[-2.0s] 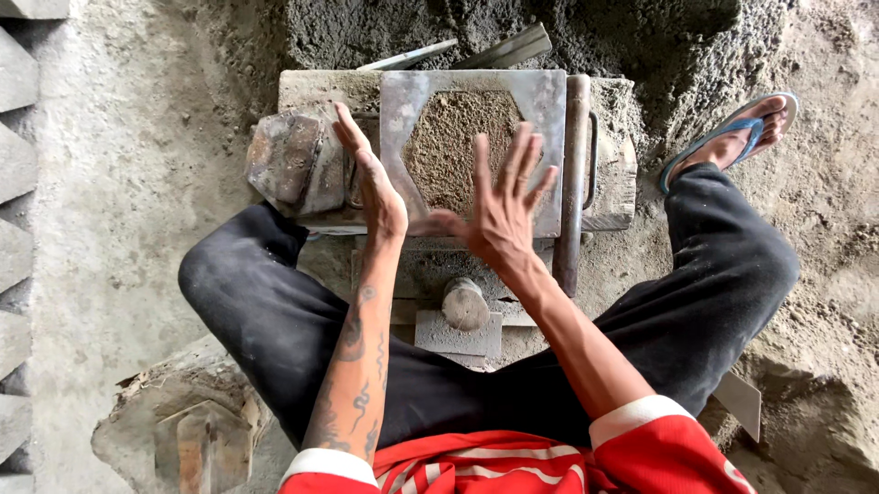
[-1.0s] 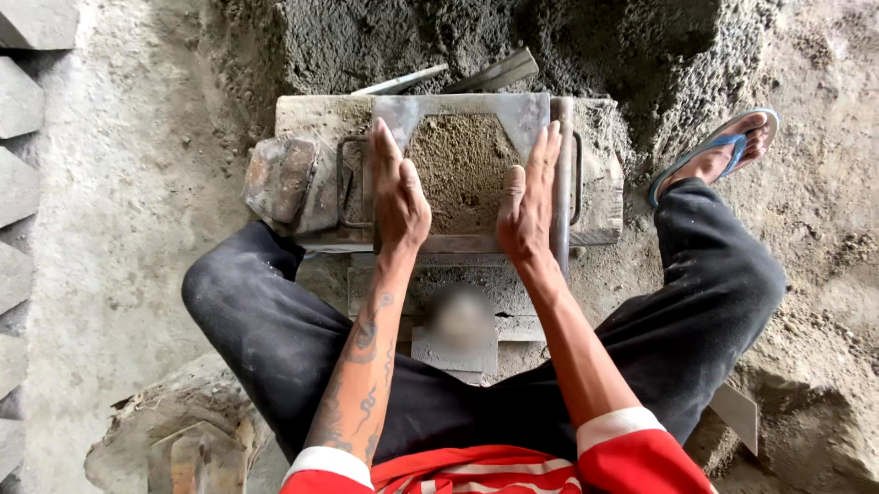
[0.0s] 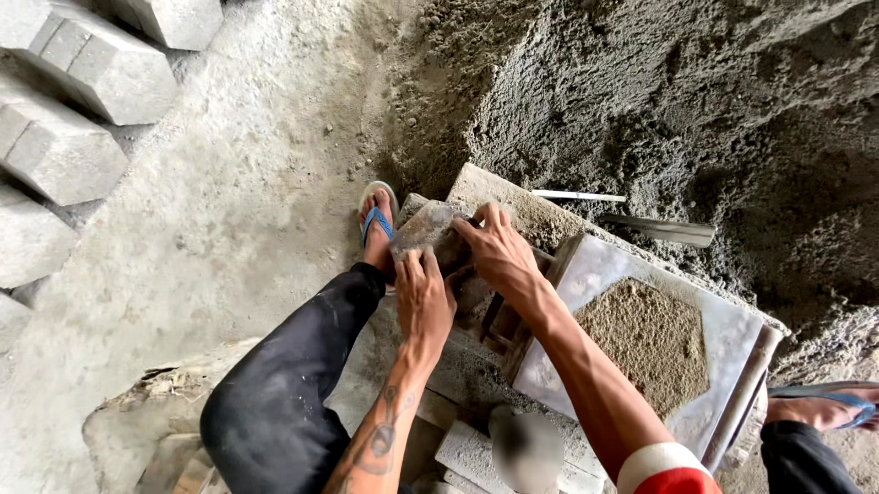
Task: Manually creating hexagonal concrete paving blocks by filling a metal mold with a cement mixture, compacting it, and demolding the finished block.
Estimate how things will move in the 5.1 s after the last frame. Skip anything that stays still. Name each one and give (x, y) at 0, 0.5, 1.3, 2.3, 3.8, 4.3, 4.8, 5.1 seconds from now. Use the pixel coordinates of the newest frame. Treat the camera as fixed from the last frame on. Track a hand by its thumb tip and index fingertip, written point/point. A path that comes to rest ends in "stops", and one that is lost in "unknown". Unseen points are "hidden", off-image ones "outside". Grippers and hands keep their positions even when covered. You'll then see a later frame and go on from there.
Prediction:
hexagonal metal press lid: (439, 247) (450, 256) (661, 364) (645, 357) (630, 351) stops
metal tamping rod: (742, 398) (742, 398) (742, 398) (742, 398) (744, 402) (706, 418) (677, 444) (683, 448)
left hand: (450, 278)/(429, 249) (448, 275)/(433, 239) (637, 372)/(664, 349) (622, 361)/(645, 339) (601, 372)/(612, 293) (591, 380)/(606, 297) (587, 378)/(605, 300) (586, 374)/(604, 299)
right hand: (480, 238)/(459, 227) (484, 274)/(482, 235) (667, 403)/(710, 374) (652, 391)/(685, 364) (774, 453)/(709, 493) (712, 475)/outside (694, 478)/outside (697, 480)/outside

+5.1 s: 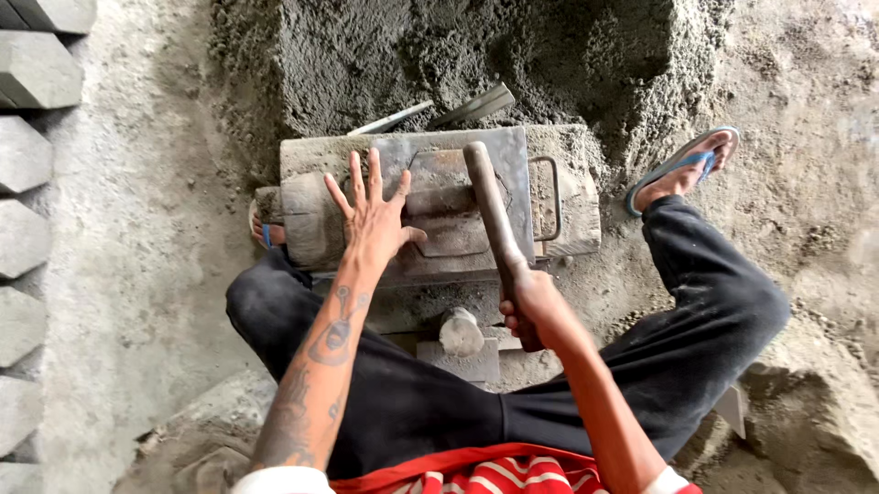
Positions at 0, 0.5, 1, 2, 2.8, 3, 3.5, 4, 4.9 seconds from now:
metal tamping rod: (503, 244) (493, 271) (462, 180) (499, 248) (471, 231) (480, 241) (487, 238) (462, 241) (589, 221)
left hand: (426, 237)/(407, 177) (428, 239)/(406, 177) (432, 245)/(402, 193) (427, 243)/(400, 193) (432, 245)/(397, 191) (435, 247)/(401, 193) (436, 246)/(399, 191) (434, 245)/(399, 191) (571, 196)/(574, 166)
right hand: (505, 255)/(502, 299) (499, 292)/(498, 340) (456, 245)/(447, 278) (502, 256)/(498, 298) (471, 252)/(469, 293) (486, 255)/(486, 299) (499, 236)/(487, 285) (465, 256)/(462, 294) (610, 224)/(587, 260)

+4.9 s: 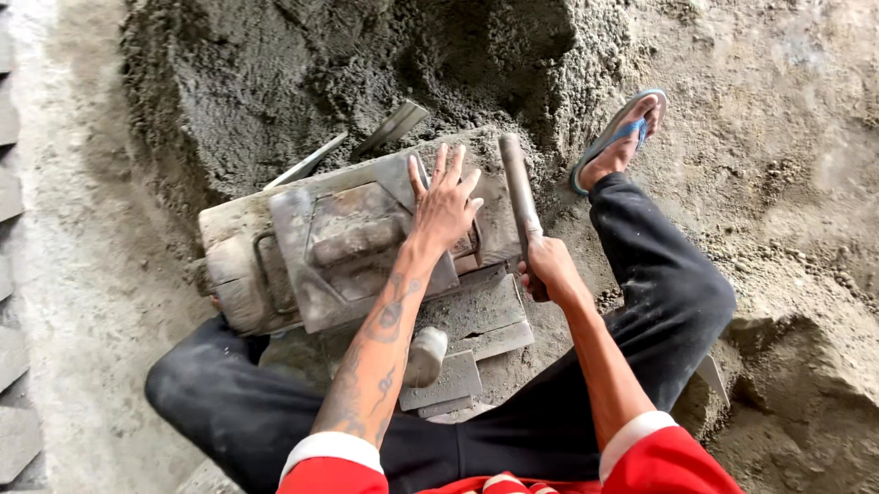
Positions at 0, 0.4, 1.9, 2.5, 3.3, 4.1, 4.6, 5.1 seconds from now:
square metal mold with handles: (360, 242) (360, 242) (416, 369) (432, 349) (426, 333) stops
hexagonal metal press lid: (357, 242) (357, 242) (417, 371) (430, 374) (430, 374) (415, 370) (412, 372) (301, 323)
metal tamping rod: (525, 215) (513, 200) (515, 211) stops
left hand: (482, 203)/(479, 172) (481, 198)/(473, 177) (304, 373)/(320, 375) (339, 352)/(350, 363) (340, 331)/(343, 343) (400, 397)/(395, 363) (401, 396)/(393, 367) (300, 350)/(277, 331)
right hand: (530, 221)/(518, 262) (507, 235)/(526, 257) (498, 302)/(491, 312) (499, 300)/(505, 314) (459, 292)/(466, 289) (435, 389)/(414, 358) (426, 396)/(416, 364) (329, 332)/(303, 305)

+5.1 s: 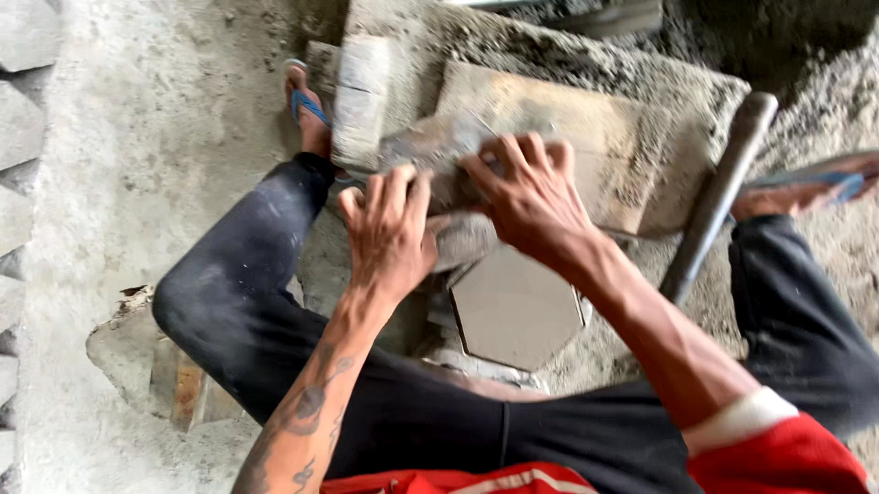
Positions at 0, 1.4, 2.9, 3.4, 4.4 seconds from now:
hexagonal metal press lid: (446, 185) (346, 89) stops
flat rectangular scraper: hidden hidden (823, 428) (666, 82) (564, 9)
left hand: (458, 215)/(439, 178) outside outside (487, 42)/(496, 46) (454, 17)/(461, 25)
right hand: (479, 213)/(475, 167) outside outside/(865, 451) (709, 125)/(706, 116) (615, 27)/(597, 41)

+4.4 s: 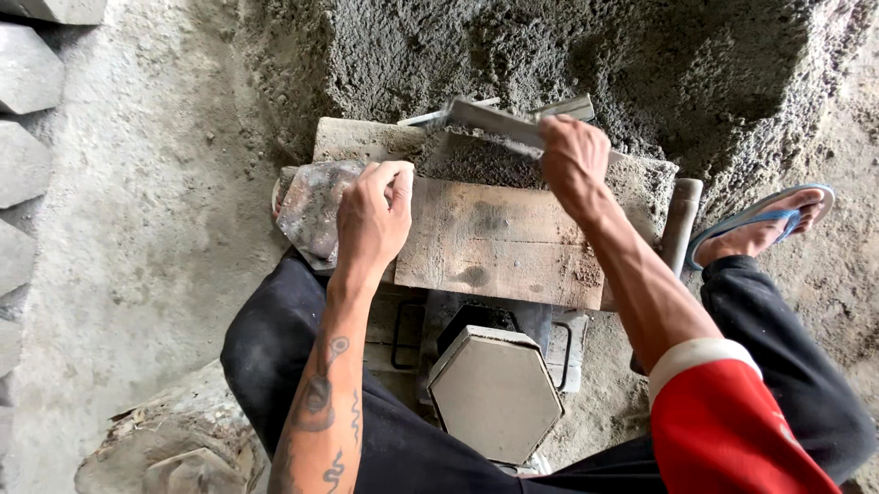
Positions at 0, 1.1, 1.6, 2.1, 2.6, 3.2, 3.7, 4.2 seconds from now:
flat rectangular scraper: (505, 126) (541, 126) (526, 215) (564, 171) (496, 198) outside (729, 487) outside
left hand: (404, 174)/(412, 173) (410, 188)/(416, 192) (417, 196)/(421, 197) (418, 194)/(424, 199) (431, 188)/(437, 194) (821, 320)/(809, 288) (753, 467)/(739, 450) (761, 450)/(742, 437)
right hand: (550, 140)/(538, 150) (582, 148)/(571, 155) (570, 207)/(563, 217) (604, 197)/(606, 204) (545, 217)/(528, 224) outside outside outside

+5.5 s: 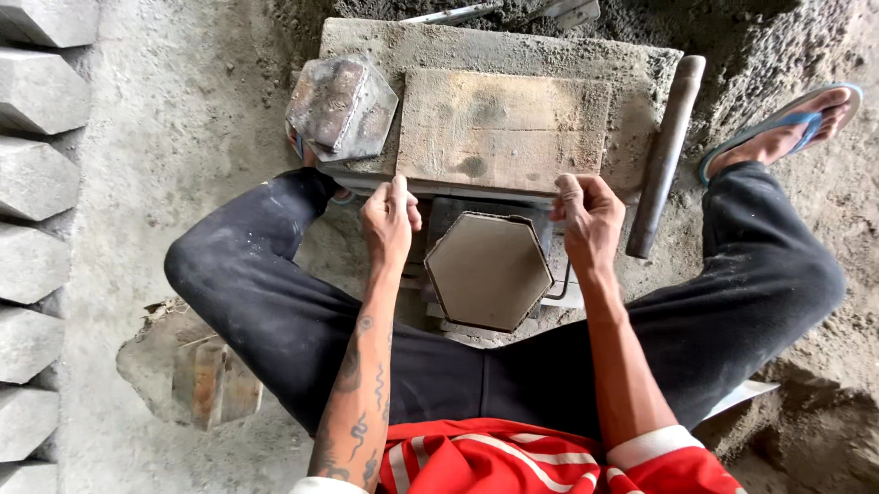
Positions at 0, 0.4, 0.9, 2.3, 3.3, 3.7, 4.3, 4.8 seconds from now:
hexagonal concrete paving block: (488, 270) (488, 270) (489, 270) hidden outside outside outside outside
left hand: (408, 182)/(418, 202) (395, 201)/(410, 204) (419, 229)/(445, 240) unknown
right hand: (554, 178)/(551, 184) (625, 208)/(611, 209) (581, 258)/(541, 256) unknown

